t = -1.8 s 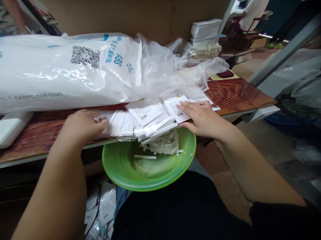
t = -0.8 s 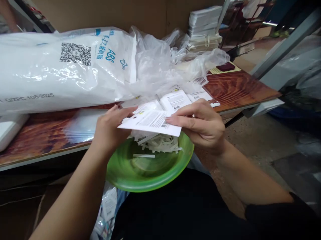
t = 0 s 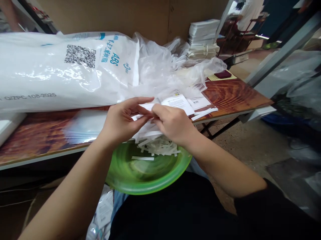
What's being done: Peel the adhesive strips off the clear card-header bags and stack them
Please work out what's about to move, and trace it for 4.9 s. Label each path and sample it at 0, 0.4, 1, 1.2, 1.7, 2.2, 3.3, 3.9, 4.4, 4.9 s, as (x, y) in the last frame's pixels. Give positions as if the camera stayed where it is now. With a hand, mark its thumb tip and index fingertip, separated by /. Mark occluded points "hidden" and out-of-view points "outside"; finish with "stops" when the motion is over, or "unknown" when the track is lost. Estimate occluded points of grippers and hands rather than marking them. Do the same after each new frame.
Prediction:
white printed card: (177, 103) (173, 107) (176, 107) (188, 101) (165, 127) (154, 115) (147, 114) hidden hidden hidden
white printed card: hidden hidden hidden hidden (177, 105) (177, 105) (175, 106) (177, 102) (181, 99) (192, 105)
clear header bag: (88, 125) (98, 122) (100, 122) (135, 120) (149, 119) (151, 125) (150, 121) hidden hidden hidden
clear header bag: hidden hidden hidden hidden (87, 125) (87, 125) hidden (150, 122) (155, 121) (156, 121)
left hand: (152, 118)/(153, 101) (110, 123)/(105, 120) (101, 118)/(98, 119) (133, 117)/(132, 118) (148, 120)/(150, 122) (153, 119)/(156, 119) unknown
right hand: (155, 117)/(151, 118) (170, 120)/(168, 107) (187, 115)/(179, 114) (202, 109)/(192, 100) (189, 130)/(175, 129) (159, 123)/(154, 122) (186, 116)/(177, 110) (190, 109)/(182, 108) (195, 107)/(187, 105) (206, 110)/(207, 110)

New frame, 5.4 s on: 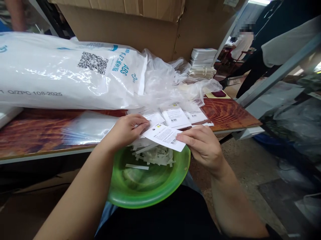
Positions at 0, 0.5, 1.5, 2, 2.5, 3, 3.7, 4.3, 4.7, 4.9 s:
white printed card: (165, 136) (156, 123) (148, 120) (148, 120) hidden hidden hidden hidden hidden hidden
white printed card: (176, 117) (176, 117) (172, 118) (174, 117) (174, 117) (176, 118) (169, 136) (156, 122) (151, 120) (150, 120)
clear header bag: (90, 128) (90, 128) (98, 125) (104, 124) (155, 127) (154, 130) (154, 124) (152, 132) (152, 129) (152, 127)
left hand: (150, 125)/(151, 126) (154, 127)/(156, 128) (107, 133)/(102, 133) (105, 122)/(98, 125) (155, 127)/(155, 128) (153, 125)/(152, 122) (152, 126)/(154, 127) (155, 123)/(156, 124) (138, 118)/(139, 115) (112, 128)/(108, 130)
right hand: (186, 143)/(175, 138) (164, 133)/(158, 132) (179, 125)/(176, 117) (180, 126)/(174, 120) (181, 127)/(175, 121) (188, 127)/(181, 125) (195, 139)/(187, 134) (167, 127)/(161, 127) (162, 122)/(165, 116) (178, 128)/(176, 117)

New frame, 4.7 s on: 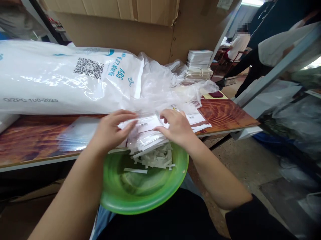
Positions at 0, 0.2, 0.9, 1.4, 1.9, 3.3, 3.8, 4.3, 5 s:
white printed card: (172, 120) (172, 120) (177, 120) (171, 146) (157, 133) (147, 124) (147, 124) (147, 124) hidden
white printed card: hidden hidden hidden (178, 119) (178, 119) (171, 121) (173, 123) (186, 115) (169, 144)
clear header bag: (80, 134) (93, 129) (97, 128) (152, 128) (150, 136) (148, 132) (148, 132) (148, 132) hidden
clear header bag: hidden hidden hidden (91, 132) (91, 132) (95, 130) (98, 128) (101, 127) (151, 127)
left hand: (134, 122)/(136, 118) (109, 133)/(105, 135) (98, 127)/(93, 130) (150, 131)/(150, 132) (155, 128)/(155, 130) (105, 134)/(100, 133) (100, 125)/(99, 127) (96, 123)/(97, 121) (150, 133)/(151, 130)
right hand: (159, 125)/(162, 119) (176, 130)/(173, 119) (189, 129)/(181, 124) (191, 150)/(181, 146) (166, 143)/(157, 136) (179, 130)/(171, 123) (181, 134)/(173, 128) (201, 127)/(198, 118) (192, 152)/(180, 149)

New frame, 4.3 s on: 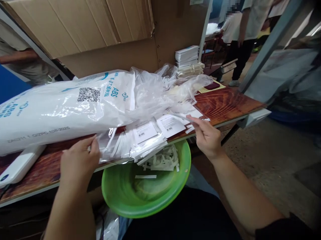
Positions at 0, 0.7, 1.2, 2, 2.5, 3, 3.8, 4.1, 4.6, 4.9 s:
white printed card: (178, 116) (163, 148) (154, 148) (140, 130) (140, 129) (140, 133) (145, 131) hidden hidden hidden
clear header bag: (103, 143) (141, 136) (137, 142) (130, 145) (129, 145) (133, 143) hidden hidden hidden hidden
clear header bag: hidden hidden hidden (132, 147) (136, 146) (112, 171) (143, 147) (146, 141) (149, 148) (150, 144)
left hand: (100, 141)/(102, 139) (147, 140)/(148, 137) (149, 143)/(153, 141) (124, 135)/(124, 138) (129, 135)/(123, 140) (103, 140)/(95, 134) (135, 133)/(128, 128) (130, 124)/(122, 123) (138, 130)/(128, 125) (151, 148)/(149, 142)
right hand: (194, 125)/(189, 117) (186, 152)/(173, 150) (171, 157)/(158, 154) (154, 136)/(148, 135) (157, 133)/(149, 132) (152, 139)/(151, 143) (170, 138)/(166, 129) (176, 135)/(167, 130) (177, 135)/(170, 130) (178, 134)/(170, 133)

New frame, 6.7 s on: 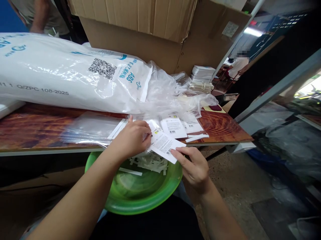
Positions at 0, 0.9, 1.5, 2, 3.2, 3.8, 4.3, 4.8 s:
white printed card: (166, 145) (145, 127) (144, 127) hidden hidden hidden hidden hidden
white printed card: (174, 127) (172, 127) (171, 127) (174, 125) (159, 144) (154, 143) (152, 130) (148, 129)
clear header bag: (153, 132) (145, 135) (145, 136) hidden hidden hidden hidden hidden
clear header bag: (93, 129) (97, 127) (100, 126) (148, 134) (145, 134) (145, 137) (145, 139) (145, 141)
left hand: (151, 136)/(151, 138) (123, 126)/(123, 122) (108, 127)/(103, 125) (143, 134)/(141, 136) (146, 131)/(146, 133) unknown
right hand: (180, 160)/(172, 150) (156, 132)/(159, 123) (176, 139)/(171, 132) (181, 134)/(177, 133) (177, 150)/(167, 146) (168, 157)/(156, 146) (160, 141)/(154, 140) (149, 129)/(151, 128)

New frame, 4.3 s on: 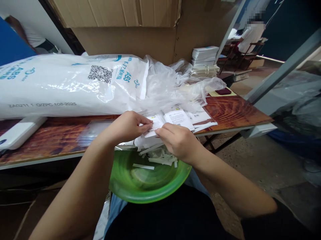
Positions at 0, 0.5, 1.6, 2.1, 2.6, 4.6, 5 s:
white printed card: (178, 119) (178, 119) (179, 117) (180, 117) (183, 127) (152, 122) (152, 122)
clear header bag: (95, 131) (95, 131) hidden hidden (152, 134) (154, 129) (154, 129)
clear header bag: hidden hidden hidden hidden (98, 132) (111, 130) (112, 131)
right hand: (163, 135)/(157, 135) (152, 125)/(154, 123) (180, 129)/(177, 123) (186, 130)/(177, 125) (199, 130)/(192, 125) (181, 129)/(177, 120) (184, 129)/(177, 125)

